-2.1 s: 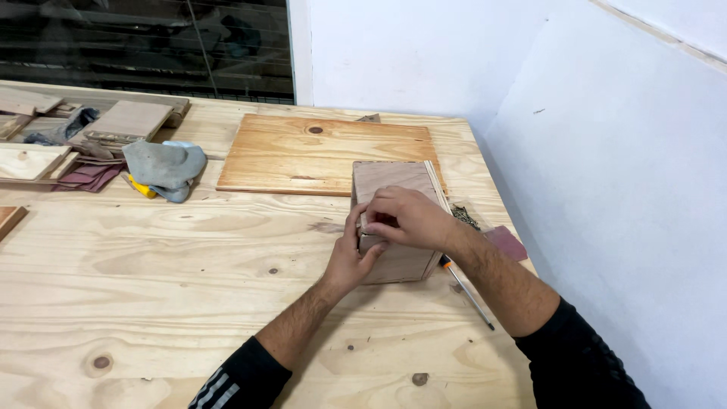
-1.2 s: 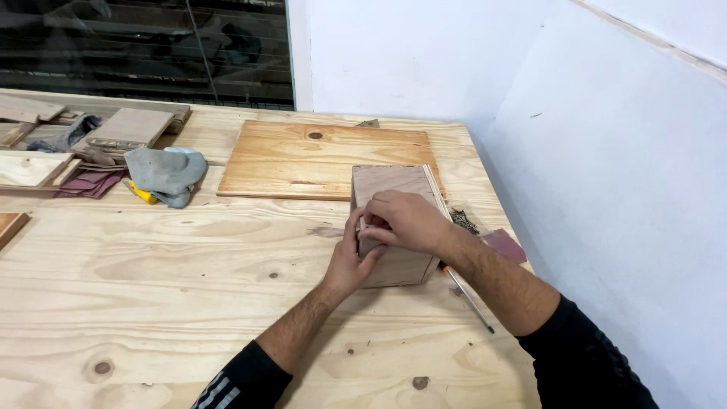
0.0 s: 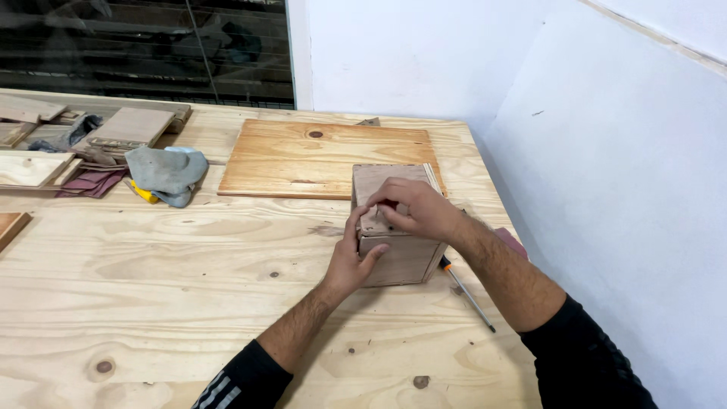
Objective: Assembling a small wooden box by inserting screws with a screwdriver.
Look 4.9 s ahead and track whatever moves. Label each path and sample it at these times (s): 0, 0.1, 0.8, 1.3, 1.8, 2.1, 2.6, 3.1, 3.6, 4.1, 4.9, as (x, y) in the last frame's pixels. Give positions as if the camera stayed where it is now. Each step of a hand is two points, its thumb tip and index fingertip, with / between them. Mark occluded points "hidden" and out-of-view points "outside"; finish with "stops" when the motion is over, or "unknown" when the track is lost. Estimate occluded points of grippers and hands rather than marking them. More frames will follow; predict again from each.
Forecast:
black and orange screwdriver: (453, 276) (453, 276) (453, 276) (453, 276) (453, 276) (453, 276) (453, 276) (511, 208) (437, 134) (427, 138) (407, 137)
right hand: (378, 206)/(370, 206) (376, 216)/(372, 214) (371, 223)/(376, 220) (362, 222)/(382, 223) (362, 220)/(375, 222) (366, 221)/(382, 225) (445, 226)/(446, 221) (493, 185)/(500, 142) (440, 77)/(465, 36) (429, 81)/(453, 41) (428, 65)/(420, 38)

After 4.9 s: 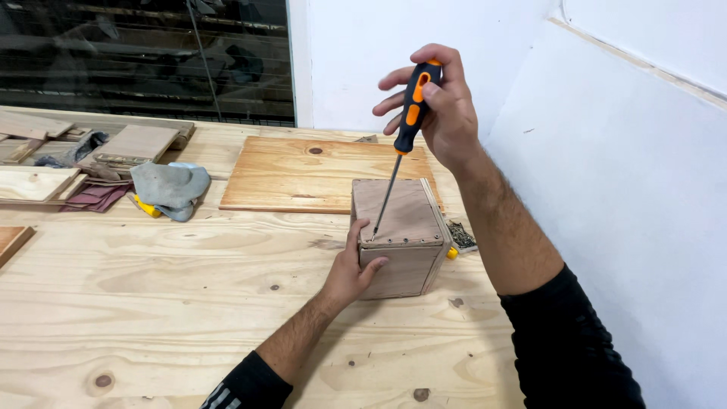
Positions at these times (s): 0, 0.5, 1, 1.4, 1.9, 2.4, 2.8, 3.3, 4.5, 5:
black and orange screwdriver: (403, 145) (389, 157) (411, 148) (407, 154) (408, 147) (407, 151) (406, 156) (400, 153) (403, 154) (400, 158)
right hand: (422, 86)/(414, 63) (421, 95)/(396, 71) (411, 93)/(426, 75) (433, 98)/(426, 75) (420, 96)/(416, 64) (423, 93)/(420, 68) (412, 94)/(418, 83) (432, 107)/(415, 66) (420, 110)/(406, 70) (409, 116)/(392, 83)

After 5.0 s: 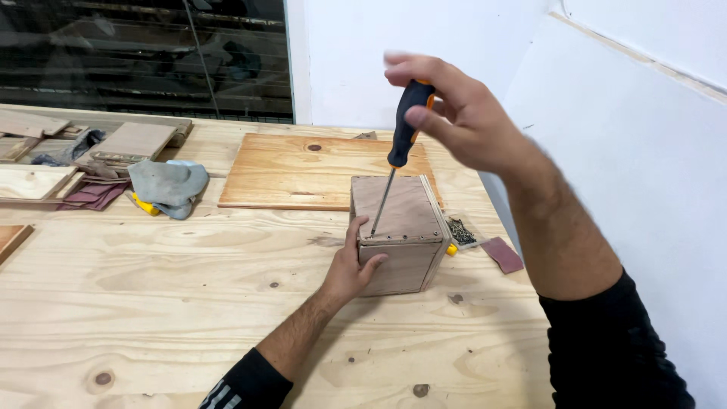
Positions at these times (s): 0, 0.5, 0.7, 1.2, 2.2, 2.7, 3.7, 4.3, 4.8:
right hand: (408, 111)/(390, 78) (412, 98)/(405, 74) (421, 109)/(397, 64) (406, 96)/(409, 81) (396, 104)/(403, 80) (427, 117)/(400, 77) (398, 109)/(399, 97) (416, 121)/(396, 91) (369, 97)/(408, 94)

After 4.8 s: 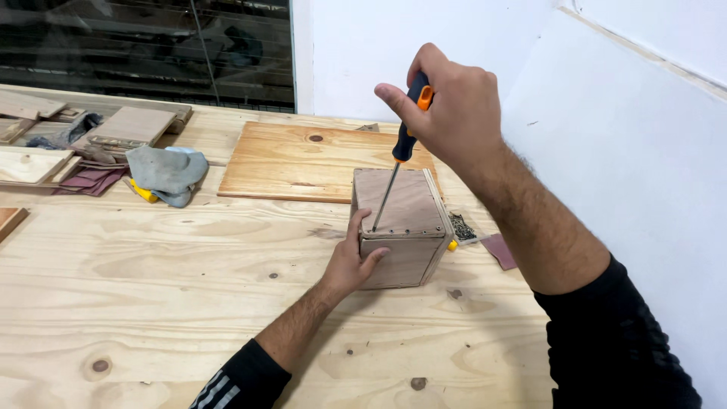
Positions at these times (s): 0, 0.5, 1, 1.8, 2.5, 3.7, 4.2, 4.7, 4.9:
small plywood box: (400, 228) (402, 228) (402, 229) (397, 229) (350, 220) (369, 231) (379, 238) stops
black and orange screwdriver: (402, 150) (398, 151) (409, 150) (462, 285) (432, 341) (439, 281) stops
left hand: (386, 250)/(367, 211) (387, 250)/(369, 210) (387, 250)/(370, 212) (386, 225)/(369, 230) (326, 200)/(308, 190) (368, 266)/(362, 232) (372, 258)/(370, 244) stops
right hand: (379, 90)/(419, 88) (406, 112)/(404, 83) (421, 106)/(420, 62) (437, 241)/(436, 233) (387, 315)/(370, 293) (416, 226)/(397, 241) (437, 228)/(416, 245) (460, 230)/(465, 229) (459, 229)/(461, 229)

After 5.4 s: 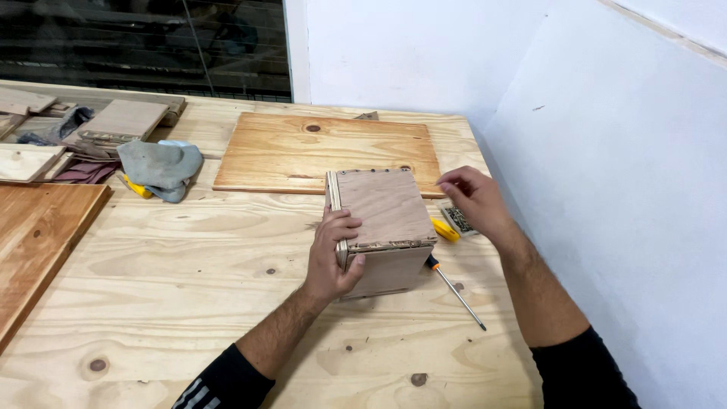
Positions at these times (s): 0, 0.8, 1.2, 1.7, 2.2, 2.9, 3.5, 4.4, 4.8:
black and orange screwdriver: (442, 274) (442, 274) (442, 274) (442, 274) (442, 274) (442, 274) (442, 274) (436, 145) (405, 145)
small dark screw: (437, 184) (362, 240) (362, 242) hidden hidden hidden (363, 237) stops
right hand: (445, 184)/(441, 180) (371, 242)/(372, 236) (367, 242)/(370, 238) (357, 247)/(370, 235) (361, 243)/(371, 236) (361, 245)/(370, 238) (436, 214)/(439, 212) (461, 83)/(484, 51) (424, 82)/(442, 44)

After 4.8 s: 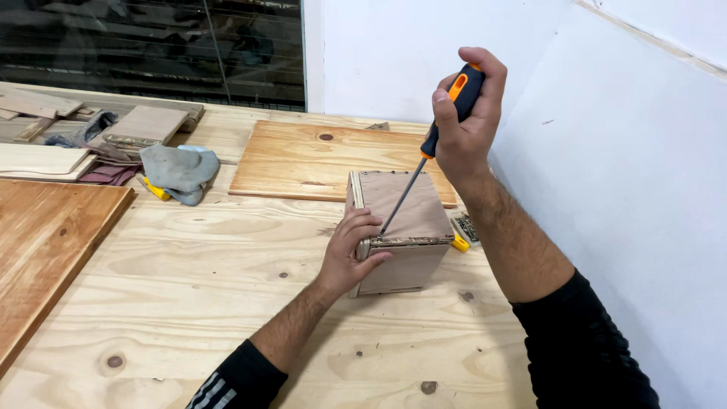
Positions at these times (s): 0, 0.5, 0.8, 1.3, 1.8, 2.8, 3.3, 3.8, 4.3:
black and orange screwdriver: (429, 149) (412, 151) (398, 147) (392, 150) (391, 150) (395, 159) (395, 165) (400, 163) (401, 163)
right hand: (444, 92)/(462, 58) (413, 95)/(424, 60) (403, 95)/(399, 55) (388, 97)/(391, 59) (402, 93)/(389, 56) (405, 102)/(389, 71) (403, 129)/(394, 74) (398, 125)/(403, 76) (424, 117)/(401, 76)

